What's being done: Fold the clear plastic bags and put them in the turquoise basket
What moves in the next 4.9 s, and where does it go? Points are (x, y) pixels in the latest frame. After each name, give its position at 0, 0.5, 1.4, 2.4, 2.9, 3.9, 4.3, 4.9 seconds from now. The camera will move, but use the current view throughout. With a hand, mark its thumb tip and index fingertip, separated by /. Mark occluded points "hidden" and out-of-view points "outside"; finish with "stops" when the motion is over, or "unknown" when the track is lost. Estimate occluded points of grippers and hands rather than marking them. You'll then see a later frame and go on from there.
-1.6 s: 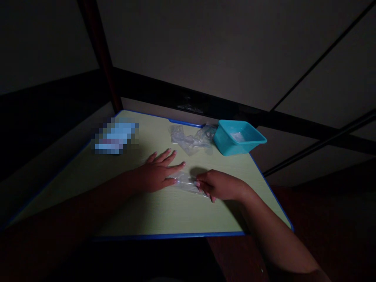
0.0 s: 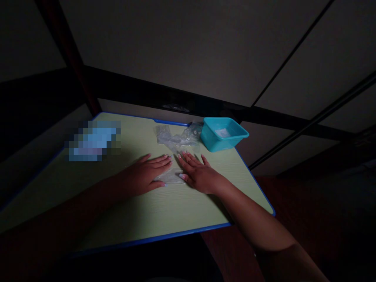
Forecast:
clear plastic bag folded into a strip: (169, 176) (169, 176) (170, 177) (170, 176) (167, 173) (159, 172) stops
left hand: (164, 182)/(172, 165) (164, 183)/(173, 167) (162, 182)/(174, 170) (165, 184)/(171, 171) (164, 191)/(170, 171) (182, 187)/(180, 165) (181, 183)/(173, 162) (171, 175)/(166, 157)
right hand: (181, 176)/(178, 157) (179, 176)/(177, 155) (179, 181)/(178, 157) (170, 193)/(175, 164) (172, 182)/(171, 160) (172, 182)/(171, 160) (172, 182)/(171, 160) (165, 181)/(169, 158)

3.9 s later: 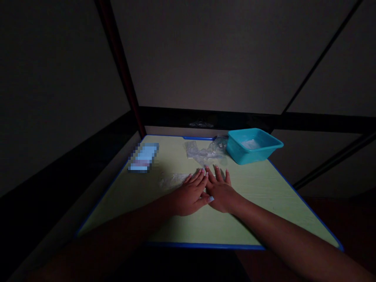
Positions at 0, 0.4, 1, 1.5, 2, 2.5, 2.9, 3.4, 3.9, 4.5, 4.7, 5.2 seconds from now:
left hand: (212, 198)/(209, 177) (211, 194)/(202, 173) (201, 185)/(195, 169) (192, 180)/(187, 164) (191, 181)/(186, 165) (206, 194)/(204, 174) (199, 189)/(197, 172) (195, 180)/(192, 161) (197, 186)/(193, 169) (206, 194)/(205, 173) (207, 194)/(202, 174) (195, 182)/(186, 165)
right hand: (202, 193)/(200, 172) (202, 193)/(200, 172) (196, 191)/(198, 170) (198, 190)/(202, 170) (198, 186)/(196, 169) (200, 193)/(197, 171) (196, 192)/(196, 171) (195, 191)/(196, 170) (195, 192)/(196, 169) (197, 193)/(196, 171) (200, 194)/(197, 171) (195, 193)/(196, 170)

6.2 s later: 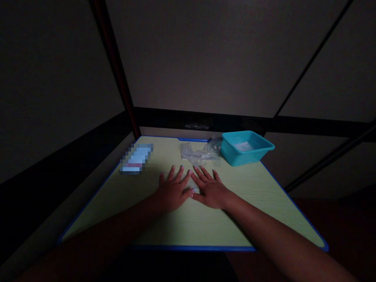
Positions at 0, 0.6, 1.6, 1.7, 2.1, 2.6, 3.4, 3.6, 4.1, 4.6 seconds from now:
left hand: (192, 190)/(189, 173) (193, 192)/(195, 173) (184, 183)/(181, 168) (184, 183)/(180, 167) (186, 182)/(185, 165) (180, 182)/(174, 167) (173, 177)/(163, 164) (177, 169)/(172, 157) (179, 172)/(170, 160) (196, 170)/(188, 157)

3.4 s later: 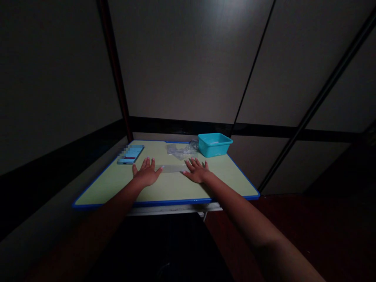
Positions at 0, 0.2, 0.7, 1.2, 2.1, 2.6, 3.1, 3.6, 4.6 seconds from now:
left hand: (161, 166)/(154, 158) (164, 159)/(160, 152) (166, 163)/(159, 156) (179, 160)/(173, 152) (163, 163)/(159, 155) (175, 162)/(172, 152) (195, 180)/(194, 164) (189, 187)/(193, 163) (184, 187)/(184, 168)
right hand: (181, 170)/(186, 160) (174, 164)/(176, 155) (177, 163)/(179, 155) (184, 165)/(183, 156) unknown

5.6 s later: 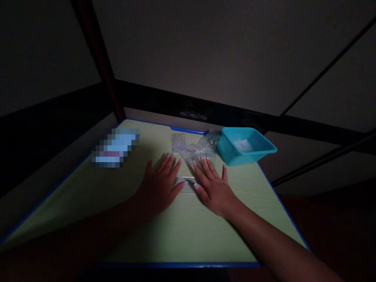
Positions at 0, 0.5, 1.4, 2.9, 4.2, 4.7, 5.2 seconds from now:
left hand: (181, 181)/(181, 162) (172, 183)/(180, 167) (173, 174)/(172, 154) (169, 175)/(164, 159) (180, 174)/(179, 174) (181, 173)/(175, 181) (171, 182)/(177, 189)
right hand: (196, 185)/(193, 164) (202, 225)/(191, 190) (204, 230)/(197, 190) (197, 205)/(195, 175) (208, 171)/(208, 170) (199, 183)/(205, 182) (207, 178)/(208, 175)

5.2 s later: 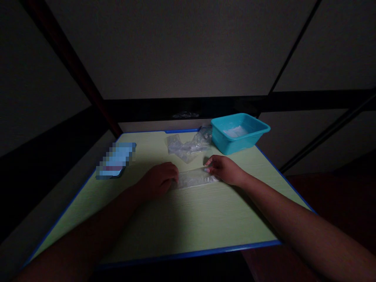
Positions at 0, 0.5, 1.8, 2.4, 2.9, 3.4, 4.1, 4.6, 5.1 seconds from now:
clear plastic bag folded into a strip: (187, 179) (190, 177) (192, 176) (189, 177) (189, 178) (189, 179) (190, 180) (191, 184) (195, 183)
left hand: (170, 180)/(177, 186) (175, 183)/(185, 186) (182, 183)/(187, 173) (175, 175)/(171, 176) (174, 175)/(169, 174) (174, 173)/(170, 174) (172, 173)/(166, 182) (172, 170)/(163, 183) (180, 175)/(176, 175)
right hand: (206, 171)/(207, 167) (211, 169)/(213, 169) (216, 162)/(217, 165) (219, 164)/(220, 167) (214, 163)/(220, 165) (214, 164)/(220, 166) (218, 166)/(222, 169) (218, 166)/(222, 170) (214, 165)/(222, 168)

